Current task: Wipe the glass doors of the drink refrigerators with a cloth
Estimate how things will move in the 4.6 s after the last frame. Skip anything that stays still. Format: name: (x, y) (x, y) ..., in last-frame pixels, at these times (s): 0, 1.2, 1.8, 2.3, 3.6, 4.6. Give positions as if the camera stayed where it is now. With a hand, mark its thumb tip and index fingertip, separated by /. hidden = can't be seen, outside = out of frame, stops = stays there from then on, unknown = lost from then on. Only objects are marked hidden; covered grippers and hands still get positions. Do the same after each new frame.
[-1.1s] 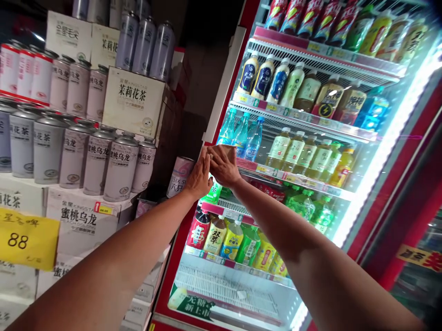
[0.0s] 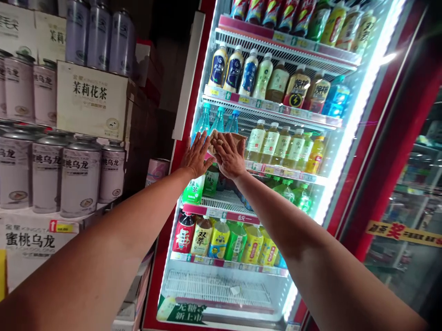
brown cleaning cloth: (229, 144) (293, 153) (301, 159) (322, 165) (337, 174) (283, 146)
left hand: (215, 159)/(209, 136) (216, 164)/(214, 142) (258, 173)/(271, 158) (266, 176)/(275, 159) (265, 177)/(276, 158) (247, 177)/(258, 160)
right hand: (216, 155)/(213, 141) (279, 160)/(284, 145) (287, 166)/(291, 152) (309, 170)/(314, 157) (322, 175)/(328, 165) (270, 150)/(273, 137)

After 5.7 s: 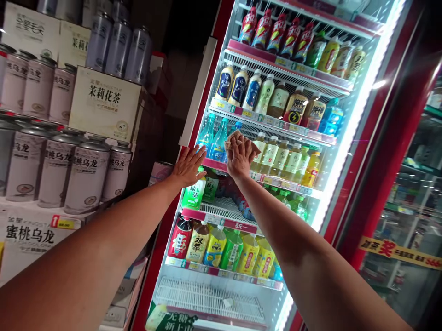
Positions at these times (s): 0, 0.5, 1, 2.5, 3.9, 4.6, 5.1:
brown cleaning cloth: (240, 146) (208, 145) (203, 144) (234, 147) (276, 153) (287, 160) (303, 157)
left hand: (204, 171)/(206, 152) (192, 173)/(191, 155) (189, 170)/(192, 163) (216, 165)/(219, 138) (239, 156)/(231, 141) (238, 159)/(224, 147) (238, 159)/(226, 146)
right hand: (227, 150)/(229, 139) (200, 152)/(197, 140) (196, 155)/(186, 145) (231, 159)/(224, 147) (271, 160)/(265, 149) (278, 165)/(280, 153) (291, 162)/(299, 150)

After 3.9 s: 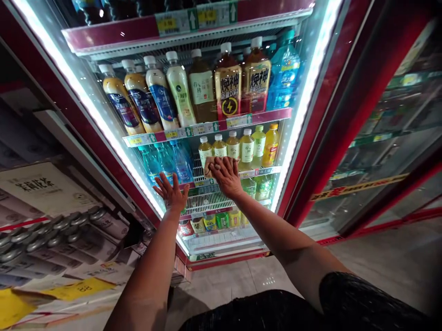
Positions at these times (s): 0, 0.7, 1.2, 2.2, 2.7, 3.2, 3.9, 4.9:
brown cleaning cloth: (220, 166) (234, 167) (246, 162) (279, 160) (298, 158) (301, 153) (298, 143) (267, 155)
left hand: (187, 185)/(174, 173) (188, 186)/(172, 176) (188, 186)/(173, 176) (187, 186)/(171, 175) (192, 188)/(172, 182) (202, 189)/(173, 185) (209, 192)/(174, 186) (207, 194)/(179, 187)
right hand: (215, 178)/(208, 166) (226, 174)/(225, 162) (237, 169)/(241, 155) (269, 167)/(274, 155) (285, 165)/(294, 151) (288, 161)/(299, 146) (285, 157)/(292, 141) (258, 165)/(259, 150)

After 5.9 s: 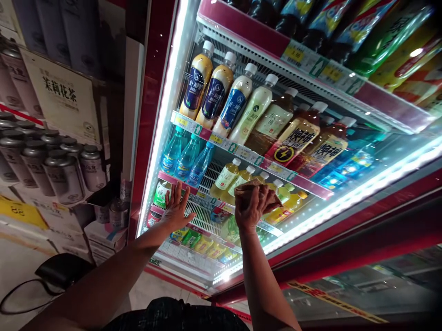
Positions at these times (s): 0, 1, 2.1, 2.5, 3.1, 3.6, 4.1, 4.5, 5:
brown cleaning cloth: (256, 195) (238, 191) (240, 197) (254, 205) (232, 191) (237, 189) (236, 191) (240, 197) (218, 204)
left hand: (194, 211)/(188, 186) (218, 195)/(225, 192) (217, 187)/(220, 182) (237, 210)/(245, 207) (221, 223)/(226, 215) (169, 202)/(173, 196) (153, 205)/(158, 201) (170, 214)/(176, 211) (216, 209)/(220, 184)
right hand: (235, 197)/(251, 187) (227, 198)/(234, 188) (256, 202)/(268, 193) (249, 210)/(245, 207) (230, 203)/(232, 192) (232, 200)/(230, 188) (240, 204)/(233, 189) (242, 204)/(234, 193) (227, 199)/(227, 185)

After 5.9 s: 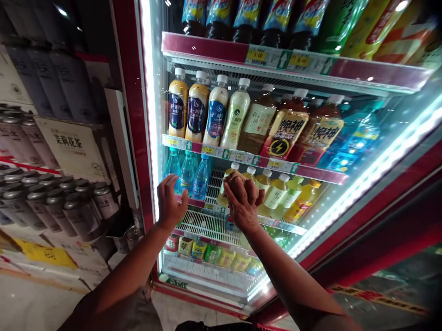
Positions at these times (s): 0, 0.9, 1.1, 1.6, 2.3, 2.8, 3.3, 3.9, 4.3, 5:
brown cleaning cloth: (240, 187) (239, 184) (212, 197) (196, 189) (168, 182) (159, 187) (156, 174) (157, 150) (174, 159) (224, 176)
left hand: (188, 190)/(181, 177) (187, 196)/(173, 180) (185, 200)/(174, 183) (174, 207)/(172, 187) (161, 210)/(167, 196) (144, 193)/(123, 175) (145, 200)/(125, 179) (144, 201)/(127, 175) (152, 195)/(139, 167) (173, 177)/(159, 159)
right hand: (229, 197)/(224, 184) (230, 196)/(226, 181) (215, 205)/(201, 193) (196, 196)/(180, 184) (169, 191)/(155, 180) (155, 194)/(141, 186) (147, 180)/(136, 173) (151, 167)/(136, 152) (170, 174)/(157, 160) (214, 186)/(211, 170)

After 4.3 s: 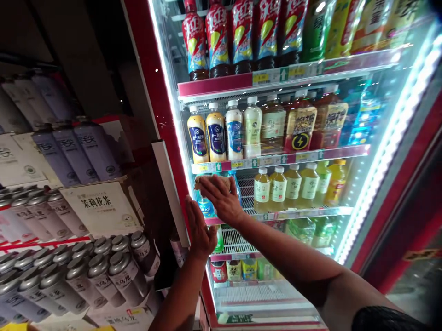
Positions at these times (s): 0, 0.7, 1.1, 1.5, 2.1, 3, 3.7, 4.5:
brown cleaning cloth: (213, 185) (267, 185) (284, 183) (301, 186) (317, 185) (333, 185) (403, 166) (417, 145)
left hand: (214, 227)/(193, 204) (216, 203)/(196, 189) (223, 205)/(204, 191) (236, 204)/(225, 191) (235, 205)/(220, 190) (236, 204)/(215, 191) (233, 205)/(216, 192) (232, 205)/(218, 193)
right hand: (213, 201)/(198, 191) (258, 198)/(256, 183) (270, 195)/(274, 181) (283, 193)/(291, 179) (302, 193)/(315, 179) (325, 193)/(333, 177) (384, 180)/(403, 160) (394, 162)/(414, 139)

